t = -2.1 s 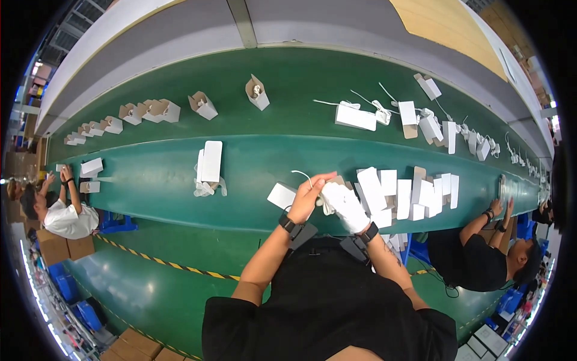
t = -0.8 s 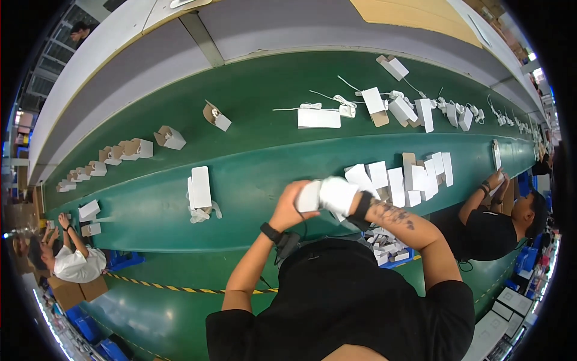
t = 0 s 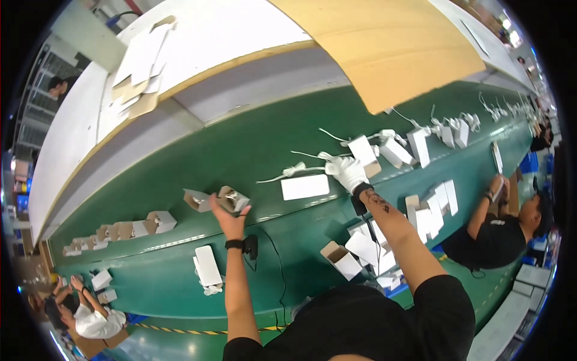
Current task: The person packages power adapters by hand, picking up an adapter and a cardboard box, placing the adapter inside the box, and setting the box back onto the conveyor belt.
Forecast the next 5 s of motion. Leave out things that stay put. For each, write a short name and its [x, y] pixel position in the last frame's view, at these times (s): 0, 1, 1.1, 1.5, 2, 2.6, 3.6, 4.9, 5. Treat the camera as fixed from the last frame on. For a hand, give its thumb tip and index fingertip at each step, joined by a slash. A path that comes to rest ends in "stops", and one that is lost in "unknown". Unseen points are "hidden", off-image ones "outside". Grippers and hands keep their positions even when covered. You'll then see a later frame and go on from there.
white cardboard box: [233, 199] [169, 236] stops
white cardboard box: [305, 187] [305, 187] [305, 187] [296, 187] [324, 230] [307, 209] [224, 202] stops
white cardboard box: [363, 153] [363, 153] [363, 153] [363, 153] [363, 153] [363, 153] [363, 153] [230, 217] [232, 214]
white power adapter with cord: [334, 166] [334, 244] [335, 238] [364, 222] [339, 227] [308, 209] [226, 200] stops
white power adapter with cord: hidden hidden hidden [353, 159] [353, 159] [353, 159] [354, 180] [338, 232] [343, 233]
left hand: [242, 204]/[215, 194] [330, 214]/[330, 193] [331, 215]/[327, 191] [282, 202]/[285, 176] [327, 246]/[328, 211] [317, 222]/[306, 197] [326, 202]/[351, 200] [255, 208]/[269, 193] [248, 210]/[255, 195]
right hand: [338, 173]/[340, 160] [326, 254]/[327, 236] [326, 244]/[327, 229] [372, 228]/[357, 212] [335, 240]/[339, 227] [337, 202]/[334, 197] [357, 171]/[353, 168] [340, 227]/[334, 225] [347, 226]/[341, 223]

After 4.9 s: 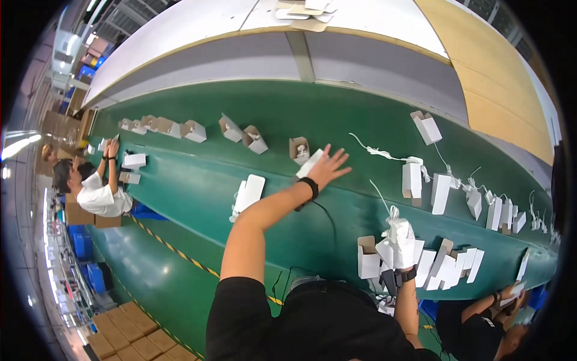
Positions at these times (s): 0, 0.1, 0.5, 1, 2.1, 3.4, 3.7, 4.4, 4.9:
white cardboard box: [310, 164] [311, 164] [338, 154] [363, 197] [373, 195] [302, 155] stops
white cardboard box: [412, 181] [412, 181] [412, 181] [412, 181] [412, 181] [412, 181] [412, 181] [412, 181] [373, 178]
white power adapter with cord: [396, 230] [400, 233] [400, 235] [419, 240] [389, 199] [310, 156] [310, 156] [310, 156] hidden
white power adapter with cord: [414, 162] [414, 162] [414, 162] [414, 162] [414, 162] [401, 159] [404, 166] [451, 243] [445, 212]
left hand: [332, 171]/[351, 167] [322, 171]/[335, 162] [331, 158]/[340, 143] [352, 201]/[358, 176] [361, 206]/[367, 182] [342, 201]/[333, 177] [348, 216]/[349, 201] [392, 184]/[407, 189] [387, 187]/[392, 168]
right hand: [396, 229]/[391, 225] [401, 232]/[397, 227] [400, 234]/[395, 227] [418, 234]/[413, 225] [372, 200]/[371, 191] [394, 163]/[393, 157] [400, 159]/[400, 151] [422, 242]/[416, 238] [410, 216]/[412, 203]

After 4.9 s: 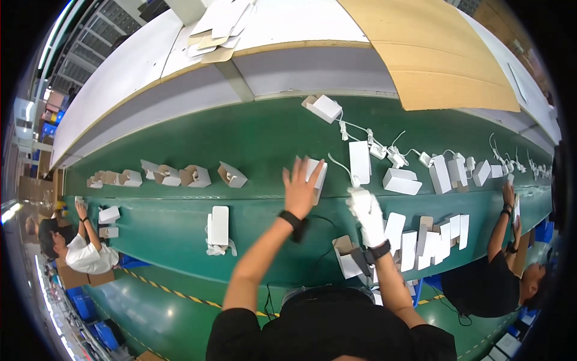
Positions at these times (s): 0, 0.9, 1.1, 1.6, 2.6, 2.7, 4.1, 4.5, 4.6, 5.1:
white cardboard box: [315, 179] [303, 207] [294, 209] [296, 203] [251, 177] [247, 176] [184, 184] stops
white power adapter with cord: [358, 196] [320, 214] [314, 225] [311, 232] [248, 176] [245, 175] [187, 191] [187, 191] [187, 191] hidden
white power adapter with cord: [378, 151] [378, 151] [378, 151] [378, 151] [357, 145] [353, 139] [339, 187] [282, 197] [262, 189] [264, 179]
left hand: [324, 184]/[324, 165] [303, 215]/[302, 194] [296, 219]/[291, 197] [296, 211]/[291, 189] [271, 191]/[252, 175] [267, 190]/[248, 174] [310, 164]/[318, 164] [286, 179]/[291, 174] [286, 184]/[293, 180] [278, 167]/[280, 164]
right hand: [353, 204]/[353, 191] [326, 210]/[319, 195] [331, 214]/[318, 199] [346, 219]/[336, 206] [348, 154]/[349, 151] [348, 148]/[350, 146] [340, 193]/[339, 175] [295, 190]/[300, 189] [275, 191]/[281, 187] [271, 192]/[274, 175]

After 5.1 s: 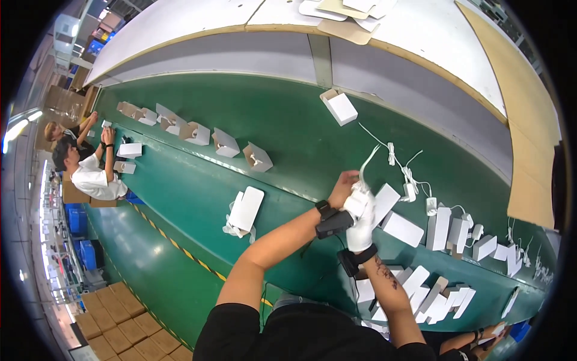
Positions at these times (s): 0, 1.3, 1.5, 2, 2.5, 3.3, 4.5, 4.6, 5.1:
white cardboard box: [339, 106] [376, 253] [378, 251] [286, 152] stops
white cardboard box: [384, 202] [384, 202] [384, 202] [384, 202] [384, 202] [347, 187] [354, 239] [352, 239] [319, 175]
white power adapter with cord: [358, 200] [401, 260] [388, 254] [331, 182] [331, 182] [331, 182] [331, 182] [331, 182] hidden
white power adapter with cord: [409, 190] [409, 190] [409, 190] [401, 188] [402, 250] [396, 282] [353, 236] [350, 237] [313, 175]
left hand: [354, 176]/[355, 171] [348, 241]/[362, 217] [355, 241]/[367, 218] [308, 185]/[290, 162] [380, 200]/[397, 203] [333, 193]/[348, 173] [345, 256]/[357, 225] [343, 257]/[353, 225] [320, 190]/[312, 165]
right hand: [344, 207]/[355, 188] [369, 240]/[367, 232] [365, 240]/[363, 235] [403, 188]/[404, 179] [393, 253]/[398, 237] [404, 274]/[378, 263] [345, 242]/[344, 239] [345, 246]/[344, 241] [391, 201]/[398, 191]

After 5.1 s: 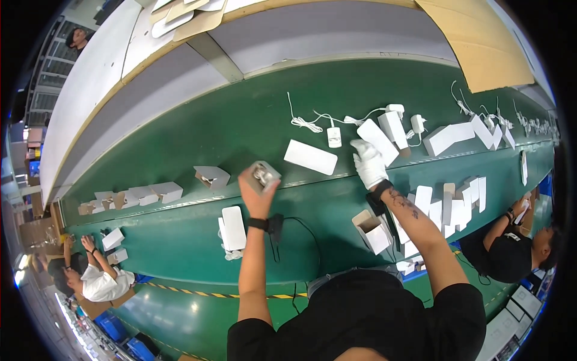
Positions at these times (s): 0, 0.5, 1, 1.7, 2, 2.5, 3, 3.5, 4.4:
white cardboard box: [261, 177] [191, 204] stops
white cardboard box: [311, 157] [311, 157] [311, 157] [311, 157] [284, 171] [312, 210] [325, 234] [302, 201] [234, 190]
white power adapter with cord: [261, 176] [237, 176] [237, 176] [237, 176] [237, 176] hidden hidden hidden hidden
white power adapter with cord: [334, 137] [315, 124] [314, 125] [356, 217] [368, 218] [363, 266] [342, 261] [303, 203] [232, 187]
white power adapter with cord: [395, 109] [395, 109] [395, 109] [395, 109] [395, 109] [395, 109] [395, 109] [395, 109] [351, 97]
left hand: [280, 183]/[259, 166] [294, 202]/[280, 192] [334, 227]/[338, 221] [338, 169]/[341, 153] [302, 178]/[303, 153] [312, 220]/[318, 187] [331, 243]/[333, 205] [314, 205]/[301, 178] [280, 194]/[260, 183]
right hand: [351, 152]/[352, 139] [329, 132]/[329, 123] [312, 129]/[315, 122] [338, 211]/[339, 204] [360, 204]/[356, 203] [368, 218]/[346, 230] [338, 236]/[339, 226] [356, 165]/[353, 163] [352, 97]/[347, 81]

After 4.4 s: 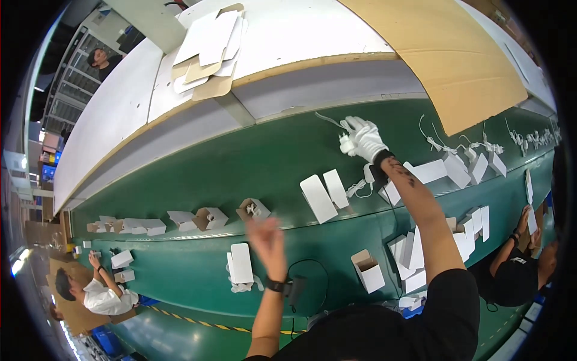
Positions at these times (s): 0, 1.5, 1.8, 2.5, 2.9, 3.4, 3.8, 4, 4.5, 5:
white cardboard box: [318, 199] [299, 206] [327, 223] [342, 237] [342, 227] [257, 212] [247, 211] stops
white cardboard box: [335, 190] [317, 165] [278, 137] [278, 137] [278, 137] [278, 137] [278, 137] [278, 137] [278, 137] [273, 132]
white power adapter with cord: [349, 143] [375, 265] [383, 279] [374, 256] [356, 229] [257, 210] [248, 209] stops
white power adapter with cord: [369, 173] [369, 173] [369, 173] [369, 173] [369, 173] [315, 182] [330, 186] [339, 213] [340, 205] [359, 172]
left hand: [282, 231]/[265, 221] [314, 213]/[294, 191] [315, 233]/[319, 204] [338, 254]/[346, 221] [351, 246]/[342, 213] [279, 218]/[259, 204] [302, 232]/[320, 230] [313, 208]/[332, 203] [329, 188]/[337, 175] [276, 144]/[255, 134]
right hand: [351, 142]/[347, 127] [378, 267]/[365, 256] [386, 274]/[371, 271] [372, 251]/[363, 251] [353, 231]/[357, 226] [314, 182]/[328, 183] [331, 190]/[327, 181] [344, 220]/[337, 203] [338, 213]/[332, 206] [352, 186]/[353, 173]

